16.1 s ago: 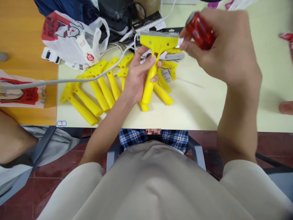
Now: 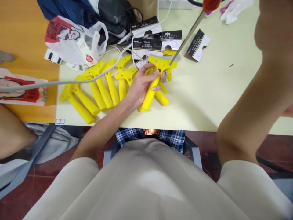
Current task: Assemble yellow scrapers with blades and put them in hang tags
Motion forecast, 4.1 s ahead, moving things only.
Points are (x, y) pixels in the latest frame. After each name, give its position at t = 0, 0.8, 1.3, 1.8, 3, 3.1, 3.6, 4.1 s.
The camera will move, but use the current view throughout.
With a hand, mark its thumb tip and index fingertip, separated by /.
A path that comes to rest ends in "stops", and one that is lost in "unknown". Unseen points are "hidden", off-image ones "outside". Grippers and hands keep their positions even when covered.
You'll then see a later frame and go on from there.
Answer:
yellow scraper with blade: (157, 77) (156, 68) (159, 58) (159, 53) (141, 48) (139, 48) (132, 44) (138, 46)
red-handled screwdriver: hidden hidden (224, 14) (238, 0) (210, 27) (204, 32) (220, 28) (219, 34)
black and white hang tag: (198, 45) (198, 45) (198, 45) (198, 45) (187, 42) (182, 45) (183, 44) (179, 44)
left hand: (159, 73)/(153, 66) (159, 64)/(154, 58) (168, 68)/(164, 47) (168, 55)/(159, 41) (141, 33)/(140, 47) (138, 35)/(137, 44) (120, 34)/(125, 40) (141, 38)/(139, 41)

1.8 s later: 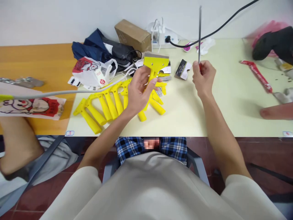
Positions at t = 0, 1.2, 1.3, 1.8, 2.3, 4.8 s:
yellow scraper with blade: (153, 76) (141, 74) (140, 74) (135, 72) (139, 72) (151, 67)
red-handled screwdriver: (200, 46) (185, 60) (182, 63) (192, 60) (191, 64) (178, 78)
black and white hang tag: (183, 70) (173, 68) (169, 71) (170, 70) (167, 70) (160, 76)
left hand: (159, 77)/(152, 70) (141, 66)/(140, 73) (139, 67)/(138, 71) (127, 66)/(130, 69) (141, 68)/(139, 70) (157, 77)/(157, 79)
right hand: (196, 60)/(192, 66) (167, 85)/(180, 80) (164, 90)/(178, 83) (169, 81)/(182, 80) (170, 81)/(178, 81) (165, 86)/(174, 84)

